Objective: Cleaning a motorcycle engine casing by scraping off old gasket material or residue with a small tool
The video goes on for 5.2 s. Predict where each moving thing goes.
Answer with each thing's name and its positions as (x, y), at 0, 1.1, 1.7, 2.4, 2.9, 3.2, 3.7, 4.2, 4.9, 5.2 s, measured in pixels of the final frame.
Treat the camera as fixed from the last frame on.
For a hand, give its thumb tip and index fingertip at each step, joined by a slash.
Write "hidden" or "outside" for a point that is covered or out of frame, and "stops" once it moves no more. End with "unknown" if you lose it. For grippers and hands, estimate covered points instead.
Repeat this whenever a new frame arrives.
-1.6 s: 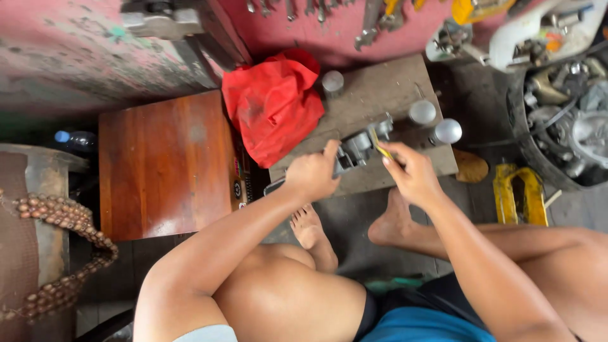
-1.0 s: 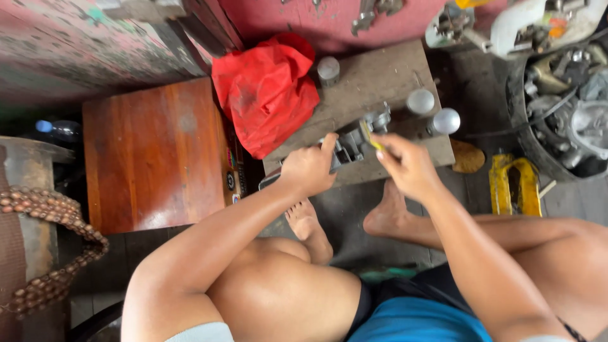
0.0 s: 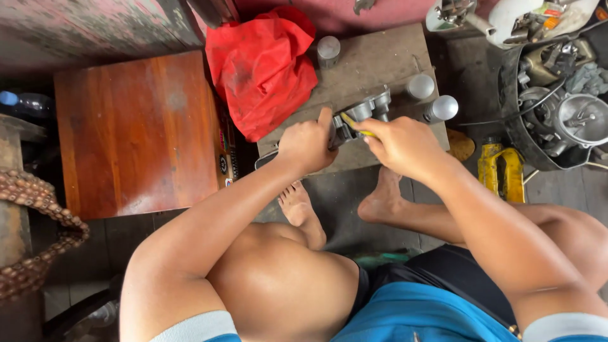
small yellow-handled wire brush: (365, 132) (363, 117) (365, 126) (380, 133) (365, 131) (365, 126) (368, 123) (362, 127) (382, 112) (365, 128)
left hand: (337, 152)/(325, 122) (332, 149)/(329, 116) (337, 150)/(327, 124) (338, 162)/(333, 132) (336, 153)/(329, 122) stops
right hand: (370, 138)/(363, 132) (373, 128)/(358, 116) (379, 137)/(360, 123) (390, 136)/(373, 136) (373, 145)/(363, 127) (375, 135)/(362, 124) (372, 132)/(362, 120) (366, 137)/(355, 125) (386, 124)/(374, 107) (373, 137)/(358, 123)

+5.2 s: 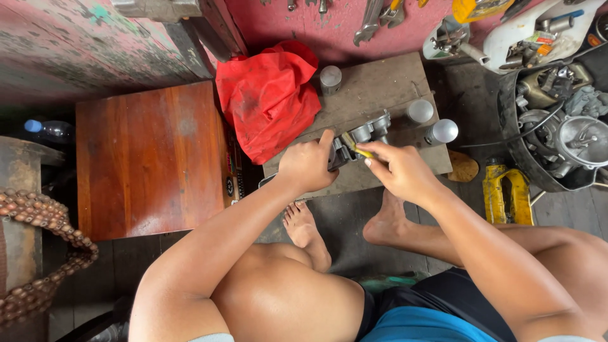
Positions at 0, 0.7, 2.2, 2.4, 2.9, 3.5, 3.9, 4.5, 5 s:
gray metal engine casing: (339, 148) (339, 148) (349, 157) (349, 154) (345, 161) (340, 155) stops
small yellow-handled wire brush: (365, 153) (384, 141) (394, 160) (393, 158) (370, 162) (362, 157) (358, 145) (356, 153) (351, 145)
left hand: (335, 173)/(326, 147) (334, 171)/(325, 146) (342, 184)/(339, 151) (338, 181)/(338, 150) (329, 178)/(337, 151) (333, 173)/(328, 148) stops
right hand: (372, 162)/(357, 148) (388, 151)/(380, 138) (405, 169)/(387, 150) (407, 172)/(392, 152) (395, 177)/(375, 166) (391, 179)/(369, 162) (384, 168)/(363, 151) (375, 171)/(362, 160) (370, 165)/(357, 155)

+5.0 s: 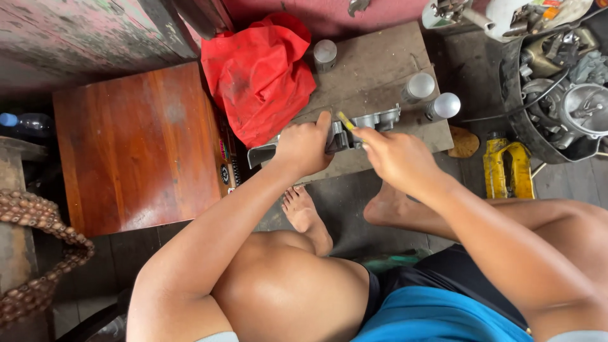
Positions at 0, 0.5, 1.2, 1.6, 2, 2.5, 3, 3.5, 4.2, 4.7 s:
small yellow-handled wire brush: (350, 125) (362, 138) (384, 138) (386, 134) (359, 135) (367, 140) (363, 140) (367, 148) (376, 146) (374, 150)
right hand: (370, 146)/(356, 136) (376, 151)/(361, 143) (395, 150)/(381, 139) (391, 144)/(383, 129) (367, 146)/(356, 134) (376, 150)/(363, 141) (379, 152)/(366, 144) (392, 143)/(384, 150) (379, 156)/(370, 146) (381, 163)/(373, 154)

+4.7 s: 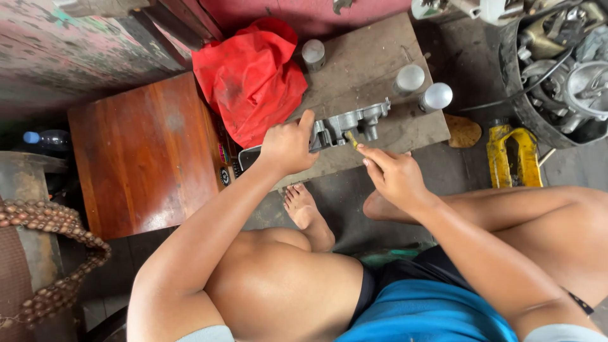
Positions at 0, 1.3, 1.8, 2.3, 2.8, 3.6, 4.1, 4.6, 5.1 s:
small yellow-handled wire brush: (357, 147) (354, 148) (371, 160) (353, 142) (353, 144) (372, 153) stops
right hand: (364, 160)/(356, 152) (358, 152)/(348, 142) (375, 171)/(363, 157) (359, 150)/(347, 139) (357, 151)/(344, 138) (374, 162)/(365, 151) stops

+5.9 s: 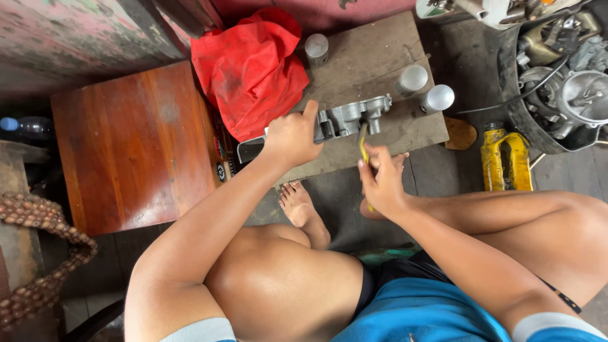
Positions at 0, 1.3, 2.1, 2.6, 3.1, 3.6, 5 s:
gray metal engine casing: (325, 125) (327, 130) (326, 129) (324, 128) (325, 128) (318, 115) (324, 125)
small yellow-handled wire brush: (365, 155) (373, 156) (367, 154) (369, 154) (374, 149) (371, 135) (405, 98)
right hand: (358, 163)/(362, 151) (374, 167)/(367, 153) (368, 162)/(361, 153) (369, 161)/(363, 152) (376, 158)/(371, 148) (369, 142)/(367, 127) (420, 101)/(425, 110)

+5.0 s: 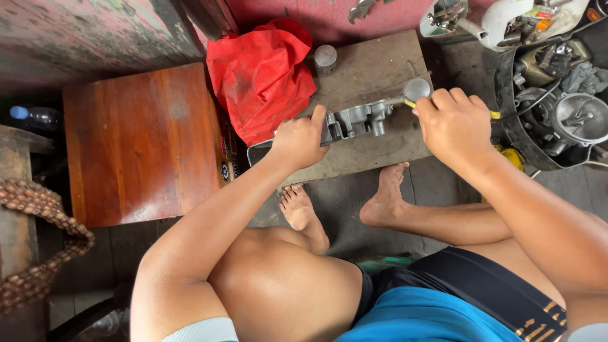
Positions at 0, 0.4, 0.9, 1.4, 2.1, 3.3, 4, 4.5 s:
small yellow-handled wire brush: (411, 105) (397, 109) (383, 114) (380, 124) (376, 124) (375, 102) (362, 126) (368, 131)
right hand: (425, 107)/(429, 116) (400, 115)/(406, 115) (391, 119)/(382, 111) (384, 132)/(377, 119) (376, 135)/(375, 125) (375, 117)/(370, 103) (363, 135)/(356, 124) (372, 144)/(357, 127)

